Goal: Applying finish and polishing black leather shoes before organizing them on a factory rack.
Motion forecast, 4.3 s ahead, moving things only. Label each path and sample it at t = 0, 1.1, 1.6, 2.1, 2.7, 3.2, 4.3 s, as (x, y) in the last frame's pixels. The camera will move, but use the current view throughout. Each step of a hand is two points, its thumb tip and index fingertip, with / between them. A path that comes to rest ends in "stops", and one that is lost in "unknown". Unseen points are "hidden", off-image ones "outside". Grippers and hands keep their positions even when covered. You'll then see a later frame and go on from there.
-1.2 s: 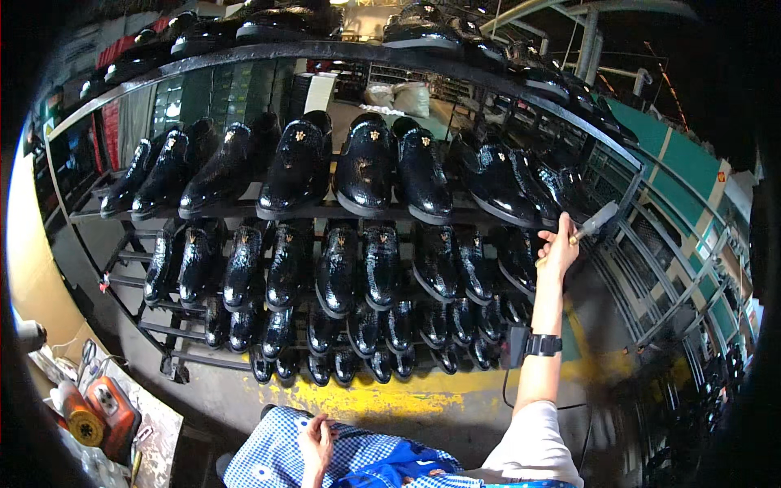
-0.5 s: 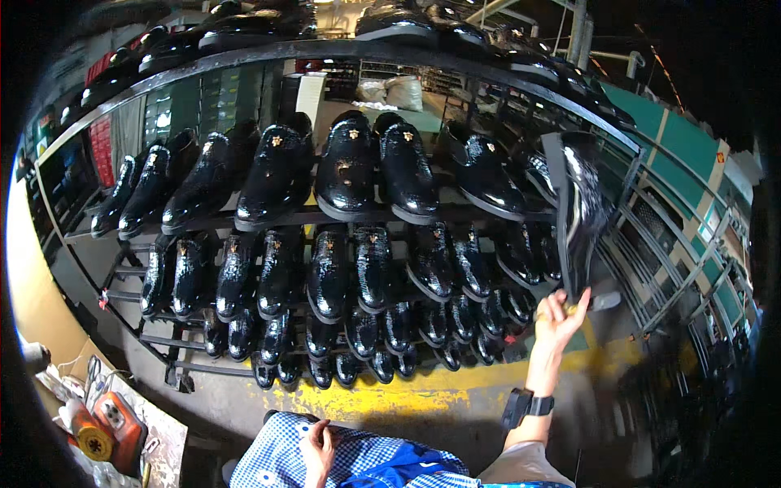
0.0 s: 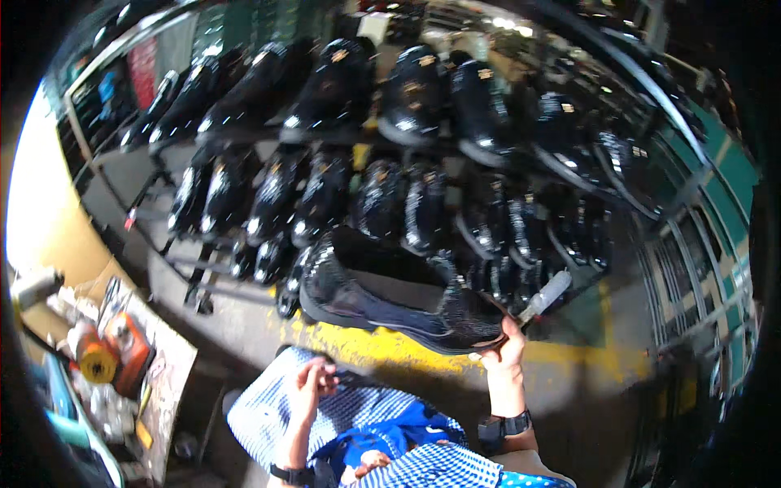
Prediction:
glossy black leather loafer: (400, 296) (350, 364) (640, 198) (587, 147) stops
glossy black leather loafer: (625, 168) (625, 168) (625, 168) (625, 168) (643, 177) (406, 324) (343, 382)
small brush with gray head and wooden handle: (542, 299) (483, 322) (658, 302) (665, 218) (658, 274) (549, 291) (460, 308)
left hand: (315, 366)/(322, 361) (265, 367)/(284, 353) (349, 366)/(355, 360) (339, 367)/(345, 361) (342, 368)/(346, 362) (316, 365)/(325, 361) (286, 379)/(304, 366)
right hand: (507, 319)/(482, 299) (441, 360)/(431, 321) (640, 266)/(642, 263) (643, 201)/(635, 209) (646, 239)/(634, 237) (509, 317)/(502, 294) (430, 348)/(418, 310)

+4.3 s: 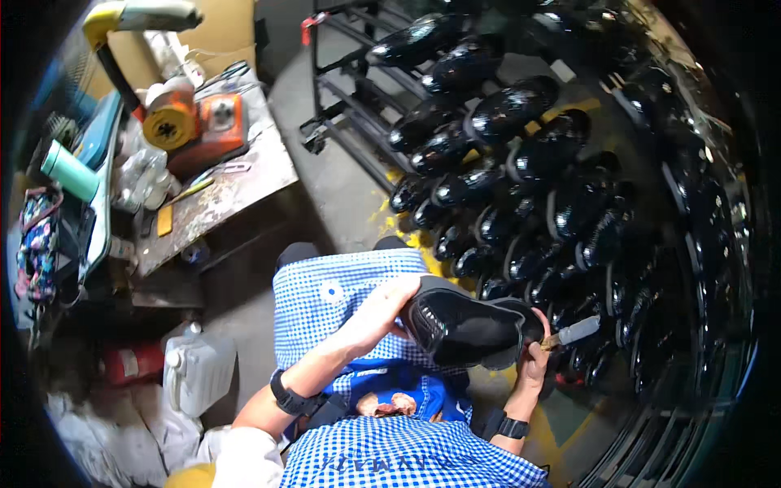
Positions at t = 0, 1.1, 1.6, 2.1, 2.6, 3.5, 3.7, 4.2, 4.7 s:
glossy black leather loafer: (471, 327) (710, 341) stops
glossy black leather loafer: (707, 354) (707, 354) (707, 354) (702, 369) (674, 363) (434, 299) (441, 304) (686, 403) (707, 360)
small brush with gray head and wooden handle: (572, 333) (692, 420) (707, 402) (683, 429) (635, 430) (532, 342) (532, 352) (628, 454) (710, 393)
left hand: (414, 283)/(429, 280) (420, 297)/(424, 292) (415, 292)/(418, 287) (426, 300)/(431, 295) (433, 310)/(438, 305) (369, 242)/(385, 235) (376, 246)/(393, 237) (433, 305)/(438, 300) (432, 311)/(439, 305)
right hand: (530, 345)/(537, 305) (699, 393)/(689, 394) (701, 372)/(693, 389) (694, 397)/(690, 394) (623, 420)/(623, 394) (487, 358)/(519, 303) (496, 359)/(518, 311) (638, 437)/(643, 417) (702, 383)/(688, 390)

